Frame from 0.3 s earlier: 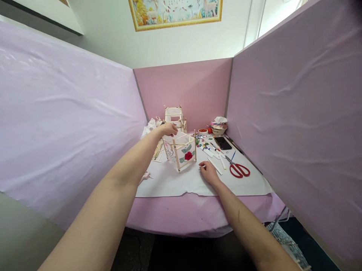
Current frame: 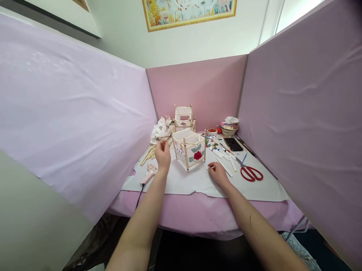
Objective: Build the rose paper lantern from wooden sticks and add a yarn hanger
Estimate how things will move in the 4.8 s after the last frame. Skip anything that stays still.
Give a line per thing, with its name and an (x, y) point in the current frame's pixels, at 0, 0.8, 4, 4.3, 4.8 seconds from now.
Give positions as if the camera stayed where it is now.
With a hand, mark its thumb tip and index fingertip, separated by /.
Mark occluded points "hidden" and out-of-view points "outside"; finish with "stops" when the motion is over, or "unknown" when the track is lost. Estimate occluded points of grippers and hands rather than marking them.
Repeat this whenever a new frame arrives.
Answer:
red yarn ball: (212, 131) (212, 131) (208, 127) stops
left hand: (167, 143)/(167, 141) (186, 172)/(183, 164) unknown
right hand: (211, 168)/(208, 167) (210, 169)/(208, 168) (211, 129)/(212, 130) (205, 129)/(207, 128) (207, 127)/(208, 127)

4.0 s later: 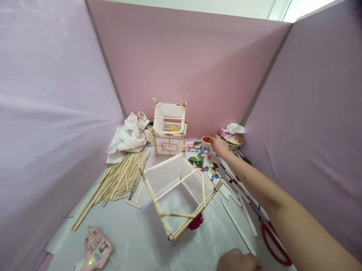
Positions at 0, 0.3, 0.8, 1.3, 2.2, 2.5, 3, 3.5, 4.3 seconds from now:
red yarn ball: (208, 140) (206, 139) (205, 138) (215, 147) outside hidden outside outside outside
red-handled scissors: (270, 235) (270, 235) (270, 235) (270, 235) (270, 235) (270, 235) (270, 235) (275, 233) outside
right hand: (211, 142)/(211, 143) (200, 138)/(203, 137) (204, 138)/(205, 137) (221, 149)/(218, 149) outside outside (245, 236)/(227, 215) (284, 249)/(288, 248) outside

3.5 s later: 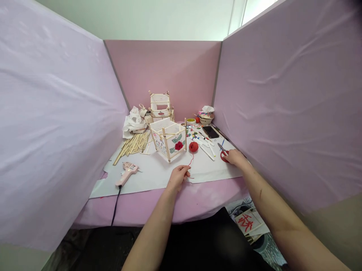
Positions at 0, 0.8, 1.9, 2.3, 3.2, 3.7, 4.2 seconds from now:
red-handled scissors: (224, 154) (205, 162) (200, 156) (198, 153) (201, 151) (226, 155) (227, 160)
piece of red yarn: hidden hidden hidden hidden (188, 162) (189, 162) (179, 160)
left hand: (190, 166)/(190, 168) (186, 165)/(188, 167) (187, 167)/(189, 169) (188, 169)/(190, 170) (188, 170)/(189, 171) (187, 168)/(189, 170) (175, 165)/(177, 168)
right hand: (225, 156)/(228, 156) (201, 156)/(204, 166) unknown

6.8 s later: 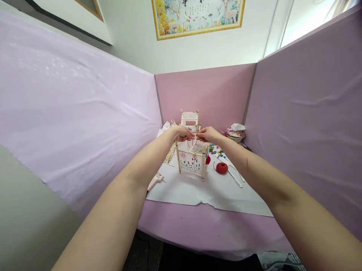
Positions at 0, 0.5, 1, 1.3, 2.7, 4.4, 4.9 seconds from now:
left hand: (188, 137)/(186, 138) (198, 130)/(196, 131) (199, 133)/(197, 135) (200, 131)/(198, 133) (196, 132)/(199, 132) unknown
right hand: (194, 135)/(199, 138) (196, 133)/(196, 135) (197, 130)/(194, 130) (197, 127)/(196, 130) (195, 135)/(194, 135) (200, 139)/(199, 137) (201, 145)/(199, 142)

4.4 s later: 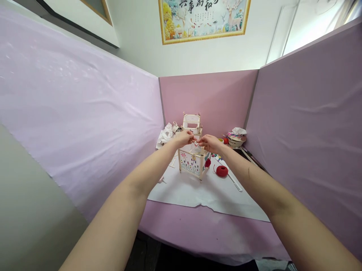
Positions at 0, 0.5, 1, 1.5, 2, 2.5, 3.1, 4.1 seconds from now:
right hand: (201, 141)/(200, 139) (202, 147)/(200, 144) (202, 138)/(202, 140) (200, 131)/(199, 133) (200, 129)/(199, 130) (199, 132)/(201, 133) (199, 133)/(201, 136) (197, 133)/(198, 137)

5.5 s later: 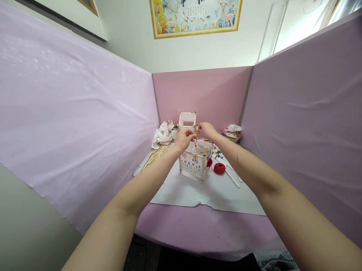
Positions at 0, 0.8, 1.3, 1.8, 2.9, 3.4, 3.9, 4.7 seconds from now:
left hand: (196, 137)/(194, 137) (200, 132)/(198, 131) (201, 132)/(200, 131) (201, 132)/(198, 134) (196, 134)/(198, 136) (190, 137)/(193, 139) (195, 135)/(192, 134) (197, 137)/(197, 137)

